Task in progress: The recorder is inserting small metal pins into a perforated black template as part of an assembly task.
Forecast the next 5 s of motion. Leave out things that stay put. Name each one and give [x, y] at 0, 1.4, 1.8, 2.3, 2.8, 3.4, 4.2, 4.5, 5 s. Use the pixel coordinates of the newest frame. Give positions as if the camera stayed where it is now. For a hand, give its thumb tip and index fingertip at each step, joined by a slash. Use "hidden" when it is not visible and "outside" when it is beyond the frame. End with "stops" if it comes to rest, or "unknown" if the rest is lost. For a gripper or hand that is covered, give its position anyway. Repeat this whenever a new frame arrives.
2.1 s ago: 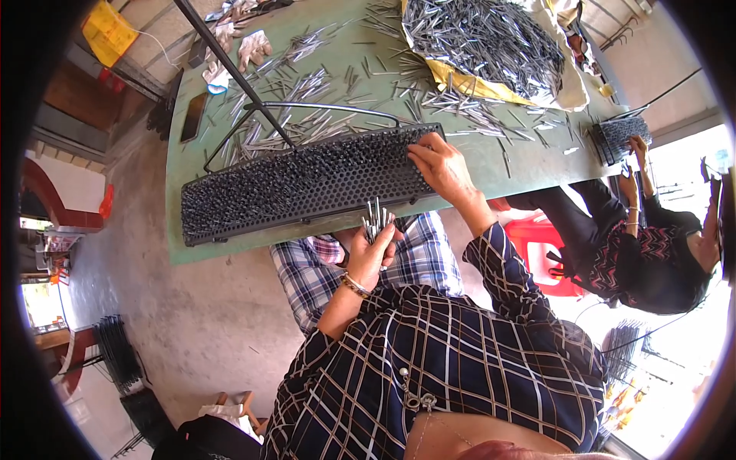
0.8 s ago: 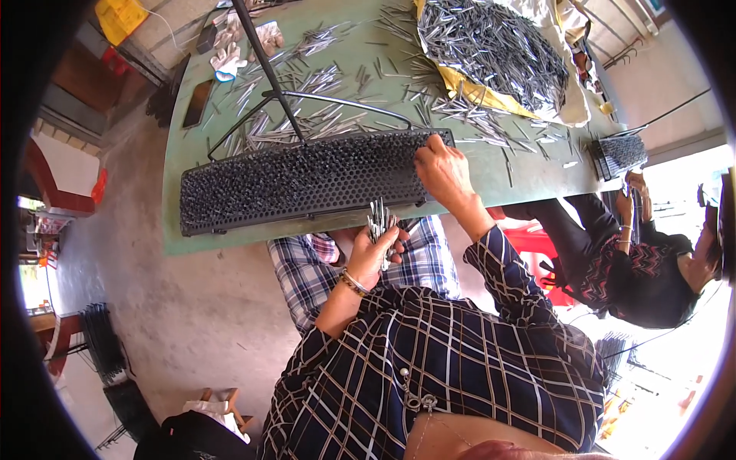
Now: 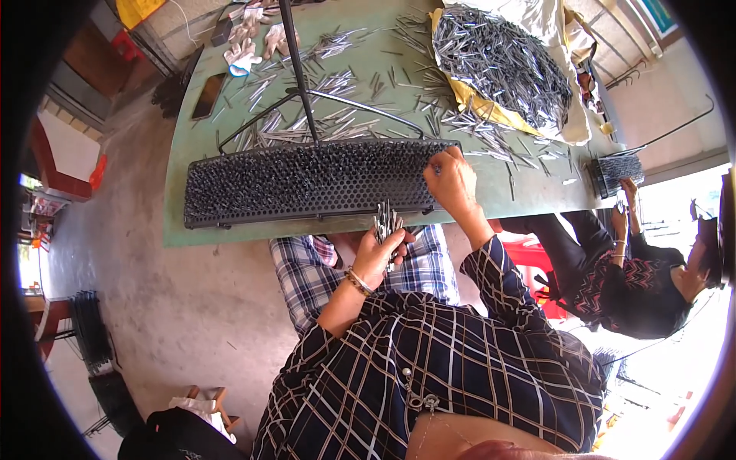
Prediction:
bundle of metal pins: [386, 224] [383, 218] [374, 216] [365, 221] [362, 223] [363, 224] [363, 222] [359, 218] [369, 219]
left hand: [401, 230]/[402, 231] [399, 222]/[404, 224] [388, 219]/[390, 221] [378, 221]/[382, 223] [376, 222]/[380, 222] [376, 224]/[381, 224] [376, 224]/[382, 224] [374, 218]/[380, 219] [380, 217]/[387, 217]
right hand: [432, 167]/[434, 167] [401, 211]/[398, 215] [400, 197]/[397, 198] [381, 160]/[380, 153] [371, 166]/[372, 159] [368, 171]/[367, 162] [363, 173]/[364, 166] [373, 189]/[374, 179] [388, 159]/[387, 152]

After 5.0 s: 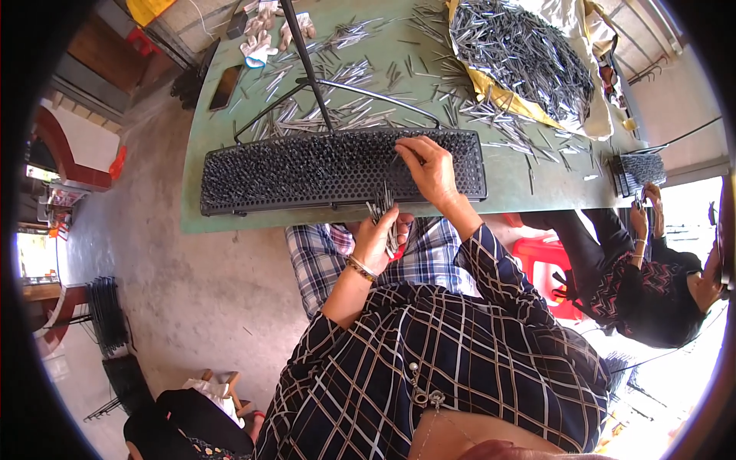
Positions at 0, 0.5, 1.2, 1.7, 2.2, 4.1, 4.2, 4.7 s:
bundle of metal pins: [383, 209] [380, 210] [386, 212] [385, 213] [385, 213] [381, 215] [379, 216] [368, 211]
left hand: [395, 208]/[402, 208] [391, 210]/[397, 210] [398, 211]/[405, 209] [395, 212]/[402, 211] [395, 212]/[402, 211] [392, 210]/[399, 206] [390, 209]/[395, 203] [377, 205]/[382, 199]
right hand: [402, 149]/[402, 141] [394, 161]/[393, 152] [407, 165]/[406, 164] [409, 152]/[407, 143] [404, 156]/[401, 147] [414, 162]/[414, 152] [414, 162]/[415, 153] [386, 209]/[388, 210]

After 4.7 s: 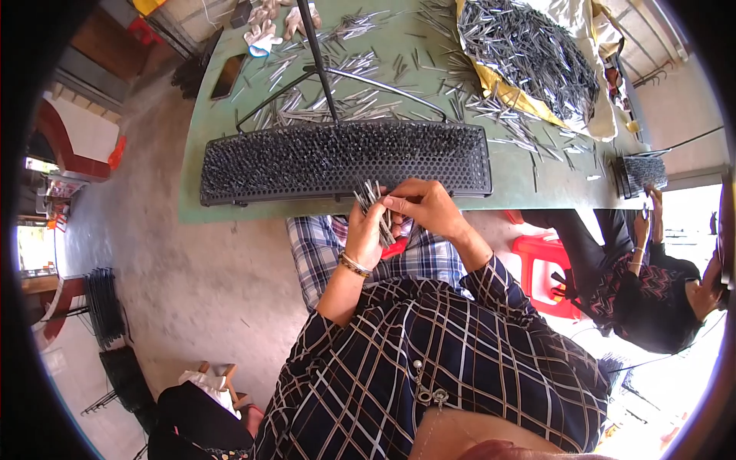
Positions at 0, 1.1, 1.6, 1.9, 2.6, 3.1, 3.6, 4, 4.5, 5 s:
left hand: [382, 198]/[386, 192] [388, 207]/[396, 204] [381, 208]/[384, 205] [379, 210]/[382, 205] [385, 211]/[387, 209] [385, 211]/[388, 209] [382, 211]/[389, 206] [380, 209]/[386, 204] [374, 206]/[380, 199] [371, 196]/[377, 189]
right hand: [391, 202]/[392, 203] [398, 188]/[396, 186] [374, 150]/[379, 142] [371, 150]/[375, 140] [365, 155]/[362, 146] [365, 160]/[358, 150] [370, 155]/[368, 145] [366, 161]/[365, 152] [373, 160]/[371, 150] [401, 234]/[386, 218]

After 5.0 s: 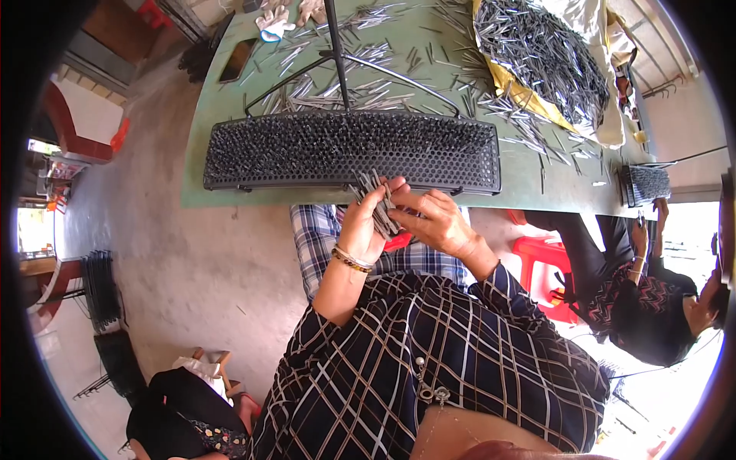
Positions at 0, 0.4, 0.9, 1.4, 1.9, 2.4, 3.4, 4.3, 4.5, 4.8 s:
bundle of metal pins: [375, 200] [377, 200] [379, 202] [379, 202] [380, 200] [380, 200] [380, 199] [383, 198] [390, 199] [392, 202]
left hand: [380, 187]/[387, 181] [386, 191]/[390, 187] [392, 196]/[397, 195] stops
right hand: [408, 227]/[395, 210] [413, 167]/[412, 155] [397, 176]/[397, 176] [401, 179]/[400, 177] [395, 145]/[398, 134] [394, 146]/[399, 135] [389, 155]/[393, 143] [407, 158]/[407, 152] [402, 179]/[403, 183] [405, 185]/[404, 189]

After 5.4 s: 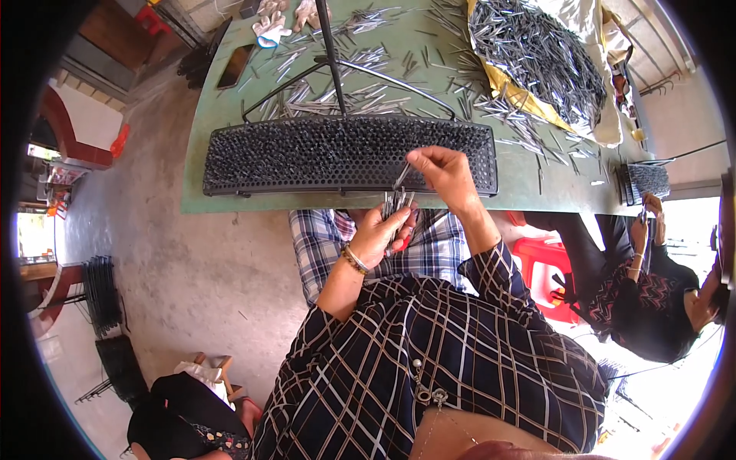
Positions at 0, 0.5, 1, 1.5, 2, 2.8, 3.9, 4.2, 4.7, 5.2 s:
left hand: [407, 210]/[417, 210] [400, 206]/[410, 204] [400, 205]/[408, 204] [406, 210]/[411, 206] [406, 202]/[415, 203] [407, 203]/[415, 201] [406, 198]/[411, 197] [411, 195]/[416, 192] stops
right hand: [410, 157]/[410, 159] [403, 144]/[406, 139] [403, 149]/[405, 141] [400, 154]/[399, 146] [405, 188]/[407, 194] [405, 151]/[409, 142] [414, 178]/[416, 178] [431, 166]/[431, 157] [433, 150]/[436, 135] [430, 160]/[430, 150]

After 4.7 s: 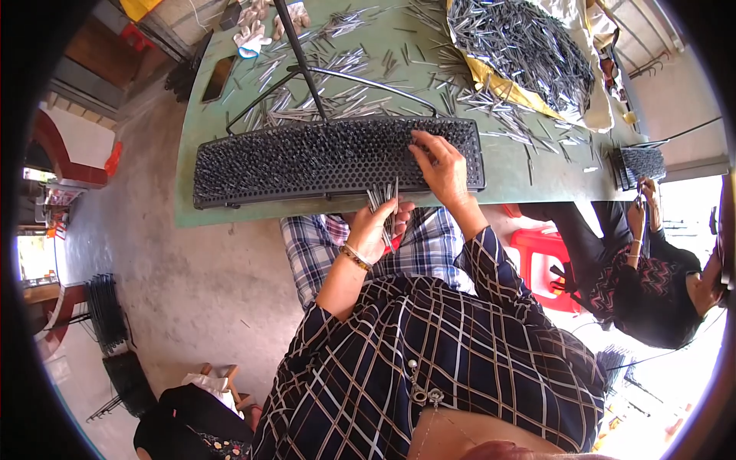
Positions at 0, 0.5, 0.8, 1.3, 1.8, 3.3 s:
bundle of metal pins: [383, 202] [385, 202] [389, 202] [395, 201] [392, 203] [400, 199]
left hand: [395, 198]/[403, 198] [396, 200]/[404, 197] [402, 200]/[410, 198] [405, 196]/[414, 198] [405, 201]/[412, 200] [412, 204]/[419, 199]
right hand: [415, 148]/[417, 133] [412, 158]/[412, 148] [408, 182]/[407, 180] [426, 140]/[430, 129] [421, 146]/[423, 138] [417, 177]/[418, 178]

